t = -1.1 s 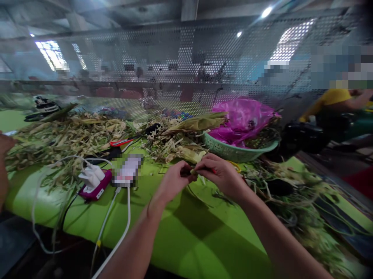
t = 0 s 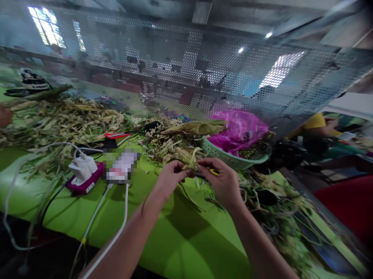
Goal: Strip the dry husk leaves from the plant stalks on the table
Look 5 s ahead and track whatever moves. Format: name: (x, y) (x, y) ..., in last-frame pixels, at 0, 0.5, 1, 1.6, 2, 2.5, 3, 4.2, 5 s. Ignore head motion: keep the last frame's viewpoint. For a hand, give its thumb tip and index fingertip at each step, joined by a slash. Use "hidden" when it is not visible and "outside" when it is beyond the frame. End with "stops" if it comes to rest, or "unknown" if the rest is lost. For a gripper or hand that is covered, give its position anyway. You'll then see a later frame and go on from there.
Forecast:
left hand: (195, 169)/(188, 171) (197, 174)/(186, 172) (187, 166)/(184, 166) (189, 165)/(183, 163) (192, 167)/(188, 166) (195, 172)/(194, 170) (197, 182)/(199, 183) (191, 166)/(189, 164) (189, 165)/(189, 166)
right hand: (201, 166)/(199, 164) (195, 171)/(188, 171) (196, 171)/(196, 163) (200, 170)/(202, 174) (199, 166)/(196, 167) (201, 165)/(203, 166) (197, 167)/(199, 170) (194, 171)/(193, 174) (194, 168)/(193, 172)

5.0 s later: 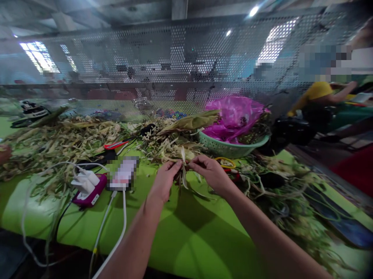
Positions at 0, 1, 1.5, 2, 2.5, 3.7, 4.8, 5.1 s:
left hand: (184, 162)/(185, 162) (182, 161)/(183, 162) (185, 162)/(183, 166) (188, 165)/(188, 168) (195, 170)/(198, 170) (192, 169)/(194, 171) (187, 168)/(186, 167) (188, 166)/(187, 168)
right hand: (190, 164)/(190, 168) (186, 170)/(189, 172) (190, 167)/(193, 172) (192, 161)/(191, 163) (192, 162)/(193, 165) (191, 161)/(193, 164) (194, 167)/(192, 168) (192, 168)/(189, 169)

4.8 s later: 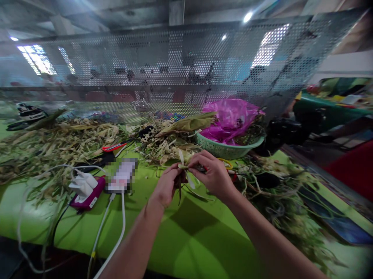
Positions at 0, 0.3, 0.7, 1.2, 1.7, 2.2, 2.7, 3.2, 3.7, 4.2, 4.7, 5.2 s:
left hand: (184, 169)/(184, 169) (186, 167)/(185, 169) (182, 166)/(182, 166) (188, 169)/(191, 172) (181, 164)/(182, 168) (180, 166)/(181, 170) (186, 171)/(187, 175) (189, 170)/(191, 172) (187, 169)/(186, 172) (186, 174)/(185, 177) (186, 178)/(188, 178) (186, 179)/(188, 180)
right hand: (192, 168)/(190, 169) (189, 169)/(187, 170) (184, 174)/(182, 176) (190, 163)/(190, 167) (186, 166)/(193, 165) (185, 167)/(186, 168) (187, 166)/(187, 166) (188, 164)/(190, 165) (190, 164)/(193, 162) (187, 172)/(189, 174) (193, 172)/(193, 175) (191, 173)/(190, 177)

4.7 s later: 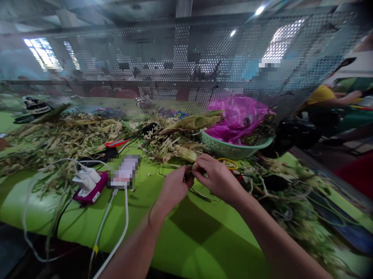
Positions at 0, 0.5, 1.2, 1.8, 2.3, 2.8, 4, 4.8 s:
left hand: (190, 177)/(192, 177) (190, 178)/(191, 179) (190, 179)/(192, 180) (195, 175)/(187, 171) (191, 176)/(188, 173) (188, 178)/(187, 174) (191, 172)/(191, 171) (194, 173)/(192, 172)
right hand: (197, 171)/(198, 175) (196, 172)/(195, 176) (194, 172)/(192, 176) (194, 170)/(192, 173) (192, 172)/(188, 171) (191, 175)/(185, 171) (194, 171)/(193, 165) (196, 168)/(190, 165)

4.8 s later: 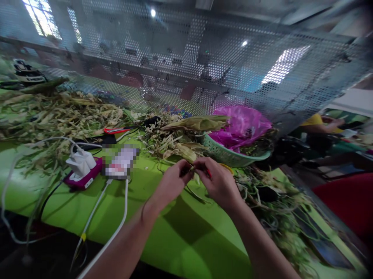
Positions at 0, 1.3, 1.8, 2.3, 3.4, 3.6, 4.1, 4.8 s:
small plant stalk with pale husk leaves: (192, 168) (185, 167) (185, 167) (188, 168) (186, 166) (188, 166) (187, 165) (196, 168)
left hand: (195, 173)/(193, 172) (192, 167)/(185, 168) (183, 160)/(188, 163) unknown
right hand: (199, 169)/(194, 165) (192, 172)/(188, 165) (189, 172)/(189, 167) (194, 168)/(192, 170) (194, 168)/(195, 169) (195, 169)/(196, 170) (195, 167)/(194, 170) (199, 164)/(202, 159)

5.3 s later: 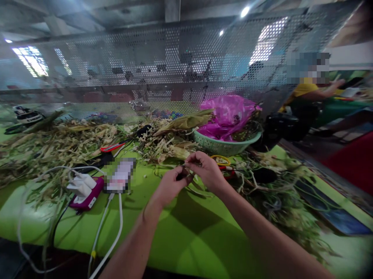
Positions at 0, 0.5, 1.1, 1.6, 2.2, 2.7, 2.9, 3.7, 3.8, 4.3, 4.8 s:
small plant stalk with pale husk leaves: (186, 169) (180, 164) (178, 168) (176, 168) (177, 166) (178, 166) (177, 165) (184, 165) (183, 165) (183, 164) (179, 164)
left hand: (195, 177)/(189, 180) (178, 163)/(181, 164) (178, 163)/(175, 168) (177, 162)/(176, 164) (179, 164)/(178, 163) (178, 164)/(176, 164) (180, 164)/(177, 163) (184, 167)/(184, 168) (184, 166)/(185, 167) (180, 164)/(182, 164) (180, 163)/(180, 165)
right hand: (186, 164)/(187, 164) (189, 158)/(191, 160) (183, 166)/(188, 170) (181, 167)/(186, 169) (184, 170)/(184, 171) (186, 166)/(186, 165) (182, 165)/(184, 163) (186, 163)/(189, 167) (185, 164)/(188, 167) (187, 160)/(187, 165) (186, 167)/(185, 162)

